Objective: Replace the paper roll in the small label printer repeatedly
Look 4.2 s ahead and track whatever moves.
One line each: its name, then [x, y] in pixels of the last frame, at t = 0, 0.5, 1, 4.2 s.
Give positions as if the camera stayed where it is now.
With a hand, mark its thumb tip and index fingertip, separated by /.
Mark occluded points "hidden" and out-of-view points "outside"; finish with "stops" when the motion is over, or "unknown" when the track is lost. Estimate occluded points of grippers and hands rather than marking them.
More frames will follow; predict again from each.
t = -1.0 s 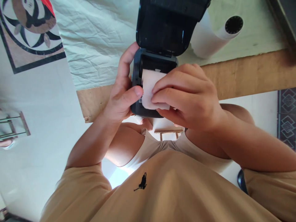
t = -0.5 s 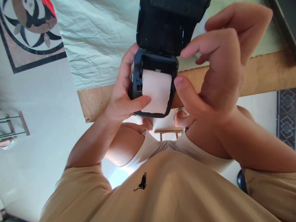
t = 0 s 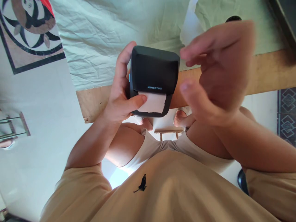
thick white paper roll with small core: [153, 103] [149, 111] [152, 111] [153, 81]
left hand: [147, 93]/[136, 45] [145, 93]/[141, 55] [152, 100]/[139, 49] [119, 63]/[152, 66]

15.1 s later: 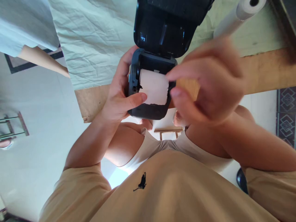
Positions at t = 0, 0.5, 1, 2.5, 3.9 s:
thin paper roll with wide black core: [154, 85] [153, 100] [149, 103] [145, 100] [230, 32]
left hand: [143, 92]/[144, 49] [146, 96]/[139, 49] [143, 75]/[147, 67] [115, 51]/[142, 65] [134, 66]/[143, 55]
right hand: [172, 93]/[167, 79] [205, 69]/[197, 71] [156, 97]/[155, 56] [155, 104]/[159, 50] [225, 38]/[208, 34]

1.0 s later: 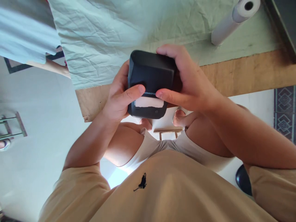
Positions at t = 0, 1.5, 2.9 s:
thin paper roll with wide black core: [149, 102] [145, 99] [225, 33]
left hand: [143, 75]/[147, 67] [115, 51]/[142, 65] [135, 66]/[143, 55]
right hand: [156, 96]/[155, 56] [155, 102]/[159, 50] [221, 39]/[205, 35]

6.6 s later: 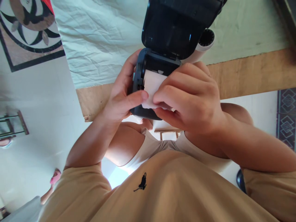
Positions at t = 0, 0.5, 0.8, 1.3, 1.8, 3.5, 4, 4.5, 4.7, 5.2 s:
thick white paper roll with small core: [154, 84] [159, 86] [156, 102] [153, 105] [154, 100] [157, 87] [198, 63] [269, 22] [256, 29] [246, 28]
left hand: [151, 92]/[153, 54] [151, 93]/[150, 51] [149, 91]/[149, 57] [144, 76]/[151, 60] [126, 68]/[148, 55] [141, 63]/[155, 72] [141, 65]/[155, 74] [114, 56]/[149, 56] [113, 56]/[151, 57] [122, 59]/[150, 59]

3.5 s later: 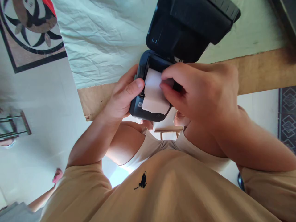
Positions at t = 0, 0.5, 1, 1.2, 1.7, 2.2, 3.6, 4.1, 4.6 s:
small black label printer: [153, 83] [150, 83] [153, 76] stops
thick white paper roll with small core: [155, 86] [195, 63] [263, 23] [252, 29] [243, 28] [248, 30] [248, 30] [248, 30] hidden
thin paper roll with wide black core: [196, 47] [196, 47] [196, 47] [196, 47] [196, 47] [196, 47] [194, 61] [196, 60] [202, 55]
left hand: [139, 63]/[153, 72] [139, 65]/[154, 74] [114, 57]/[147, 57] [113, 57]/[149, 57] [122, 60]/[148, 60] [126, 62]/[149, 65] [130, 63]/[149, 64] [130, 62]/[148, 64] [115, 59]/[147, 66]

